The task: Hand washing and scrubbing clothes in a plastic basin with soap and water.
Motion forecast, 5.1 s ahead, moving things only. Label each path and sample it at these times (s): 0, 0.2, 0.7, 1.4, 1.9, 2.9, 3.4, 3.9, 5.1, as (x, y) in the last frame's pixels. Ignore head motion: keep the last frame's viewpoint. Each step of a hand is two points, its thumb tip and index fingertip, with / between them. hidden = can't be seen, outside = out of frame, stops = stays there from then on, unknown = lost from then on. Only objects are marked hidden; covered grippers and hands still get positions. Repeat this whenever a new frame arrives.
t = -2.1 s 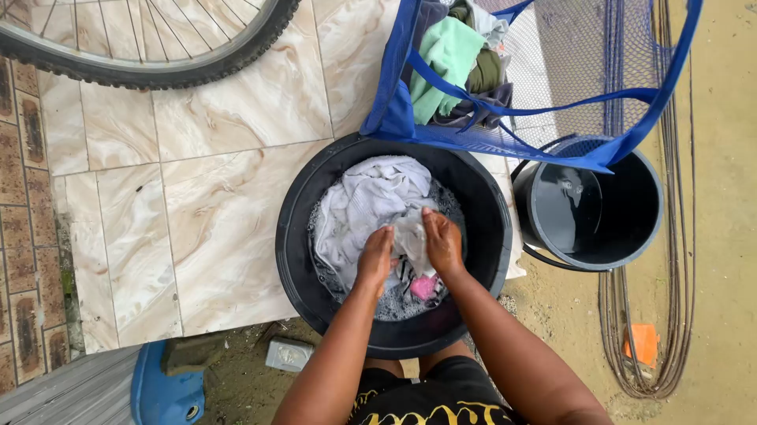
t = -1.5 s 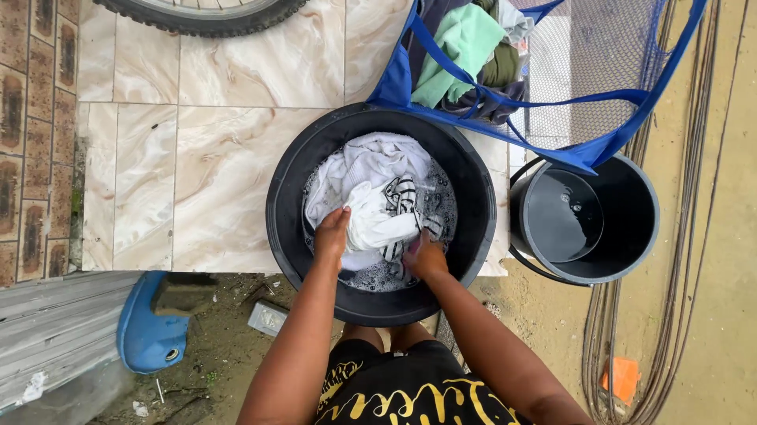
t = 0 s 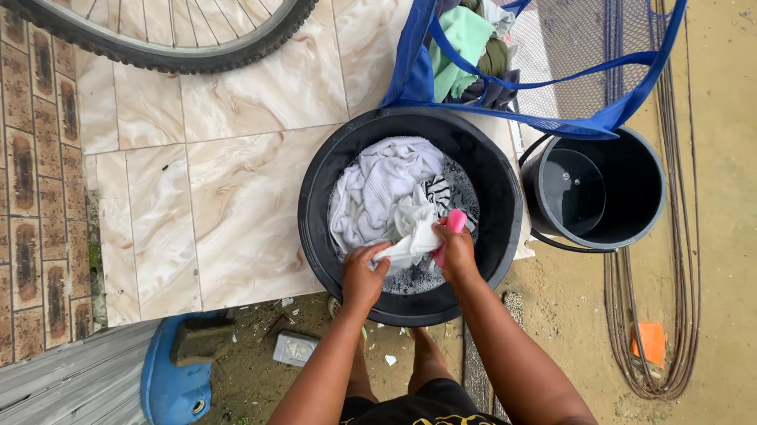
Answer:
small white garment: (412, 234) (409, 216) (406, 227) (401, 216) (392, 257) (383, 221) (394, 223) (408, 239) (399, 260)
pink soap bar: (452, 230) (436, 205) (427, 208) (432, 194) (413, 231) (392, 264) (398, 241) (441, 239) hidden
left hand: (388, 260)/(386, 244) (396, 216)/(389, 195) (386, 215)/(373, 215) (387, 213)/(376, 207) (384, 250)/(394, 248) (382, 230)/(383, 224) (378, 223)/(387, 223) (399, 225)/(406, 226) (378, 234)/(395, 234)
right hand: (435, 224)/(437, 222) (427, 208)/(446, 192) (417, 212)/(438, 196) (420, 199)/(430, 195) (401, 229)/(417, 225) (369, 271)/(390, 254) (385, 255)/(393, 232) (426, 193)/(431, 202) (394, 207)/(405, 227)

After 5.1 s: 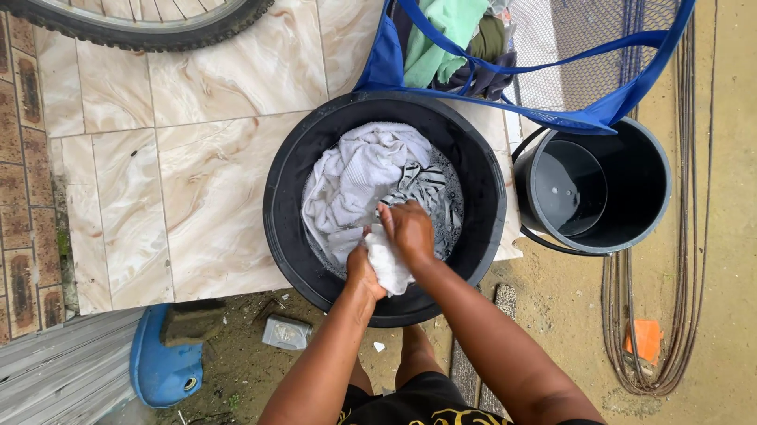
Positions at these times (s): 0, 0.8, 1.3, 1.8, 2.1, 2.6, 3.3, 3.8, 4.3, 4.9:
small white garment: (388, 260) (380, 240) (381, 247) (396, 251) (396, 245) (404, 245) (411, 247) (407, 252) (419, 251) (397, 257)
left hand: (369, 231)/(386, 230) (375, 228)/(369, 213) (364, 219)/(370, 210) (354, 229)/(369, 236) (363, 238)/(376, 244) (403, 240)/(402, 218) (385, 231)/(400, 239) (379, 247)/(392, 246) (401, 247)/(406, 242) (380, 235)/(394, 233)
right hand: (379, 207)/(392, 227) (410, 245)/(408, 238) (406, 259)/(400, 244) (349, 257)/(360, 265) (345, 262)/(361, 275) (414, 252)/(390, 208) (422, 206)/(430, 212) (352, 283)/(369, 291) (412, 235)/(416, 235) (364, 254)/(368, 247)

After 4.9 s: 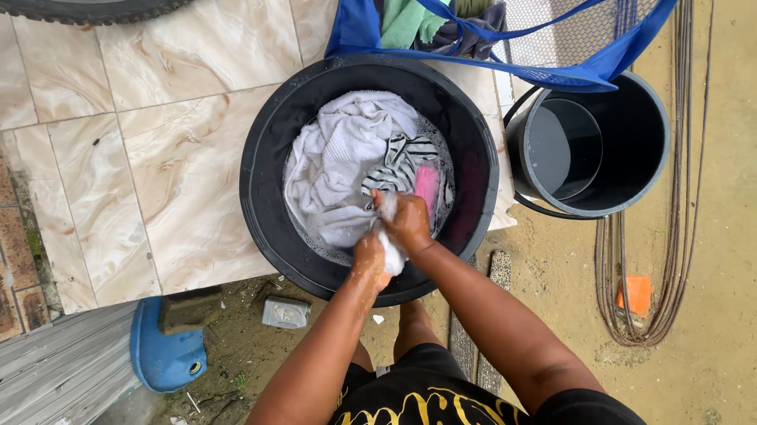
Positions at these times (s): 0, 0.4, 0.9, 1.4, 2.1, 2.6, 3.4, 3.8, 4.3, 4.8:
small white garment: (389, 240) (402, 238) (392, 213) (396, 219) (393, 215) (396, 248) (392, 250) (401, 232) (365, 218) (391, 218)
left hand: (371, 217)/(386, 214) (381, 216)/(405, 214) (371, 227)/(372, 198) (336, 213)/(345, 208) (380, 222)/(390, 220) (373, 215)/(386, 221) (367, 217)/(376, 229) (372, 204)/(381, 218) (316, 191)/(345, 180) (328, 198)/(365, 192)
right hand: (353, 240)/(357, 232) (397, 179)/(408, 172) (432, 217)/(425, 214) (464, 186)/(449, 195) (361, 234)/(367, 236) (363, 196)/(362, 195) (368, 202)/(386, 217) (412, 168)/(432, 187) (385, 264)/(388, 266) (440, 175)/(423, 181)

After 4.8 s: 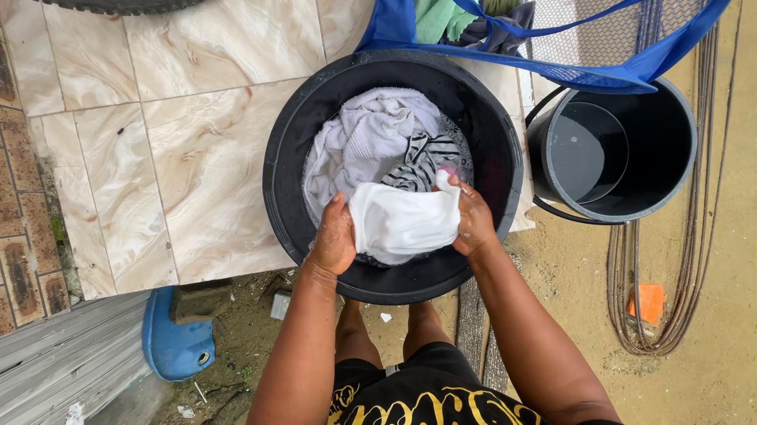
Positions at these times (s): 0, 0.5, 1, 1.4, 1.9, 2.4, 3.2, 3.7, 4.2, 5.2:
small white garment: (403, 220) (407, 225) (406, 217) (410, 235) (400, 216) (395, 214) (384, 218) (398, 229) (393, 217) (390, 230)
pink soap bar: (450, 172) (450, 172) (450, 172) (450, 172) (450, 172) (452, 177) (389, 217) (446, 180) stops
left hand: (341, 198)/(378, 192) (376, 202)/(397, 205) (403, 207)/(416, 209) (399, 219)/(403, 214) (374, 200)/(385, 198) (373, 206)/(379, 207) (379, 214)/(393, 219) (383, 196)/(407, 200) (386, 208)/(391, 208) (381, 207)/(386, 208)
right hand: (456, 178)/(438, 183) (362, 241)/(368, 245) (367, 262)/(370, 253) (418, 188)/(407, 190) (416, 186)/(400, 189) (435, 181)/(448, 174) (382, 221)/(387, 205) (407, 183)/(389, 179) (445, 155)/(429, 163) (394, 217)/(396, 206)

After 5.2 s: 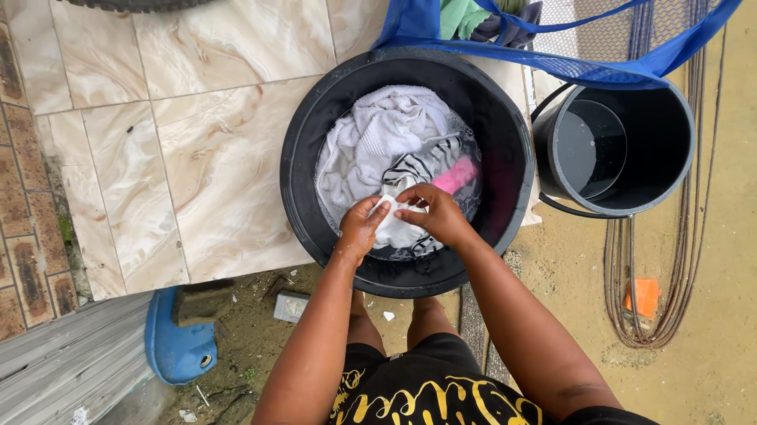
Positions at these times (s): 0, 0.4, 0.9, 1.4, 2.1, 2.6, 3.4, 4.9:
small white garment: (397, 223) (406, 215) (395, 219) (397, 226) (396, 221) (405, 203) (412, 205) (429, 208)
left hand: (388, 201)/(392, 202) (390, 206)/(393, 202) (383, 208)/(381, 198) (385, 198)/(383, 201) (392, 200)/(390, 192) (371, 198)/(391, 203) (405, 201)/(407, 199) (406, 223)/(398, 215)
right hand: (401, 210)/(403, 199) (433, 198)/(434, 199) (443, 177)/(431, 173) (417, 173)/(406, 184) (405, 200)/(393, 196) (373, 222)/(385, 230) (409, 196)/(410, 194) (441, 177)/(433, 187)

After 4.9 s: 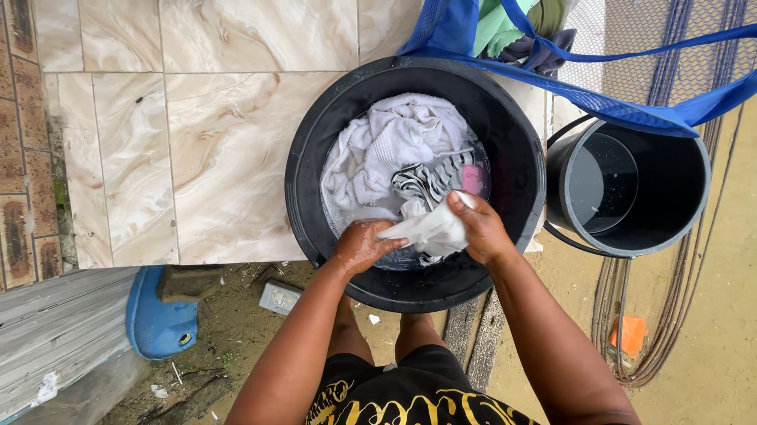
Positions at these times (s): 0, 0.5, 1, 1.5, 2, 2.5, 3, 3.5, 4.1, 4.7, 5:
small white garment: (432, 227) (403, 228) (406, 242) (410, 256) (386, 218) (401, 241) (421, 222) (425, 217) (411, 223) (411, 239) (413, 229)
left hand: (407, 239)/(399, 228) (363, 215)/(385, 223) (407, 229)/(411, 234) (398, 223)/(412, 226) (386, 206)/(398, 207) (397, 219)/(398, 197) (417, 245)/(405, 204) (410, 223)/(407, 189) (390, 200)/(400, 207) (399, 217)/(420, 223) (391, 231)/(396, 222)
right hand: (449, 199)/(439, 207) (349, 254)/(369, 255) (393, 208)/(402, 210) (396, 209)/(416, 196) (374, 238)/(387, 235) (412, 212)/(408, 199) (442, 186)/(434, 187) (443, 188)/(439, 184) (408, 198)/(417, 200) (430, 164)/(437, 174) (449, 187)/(469, 168)

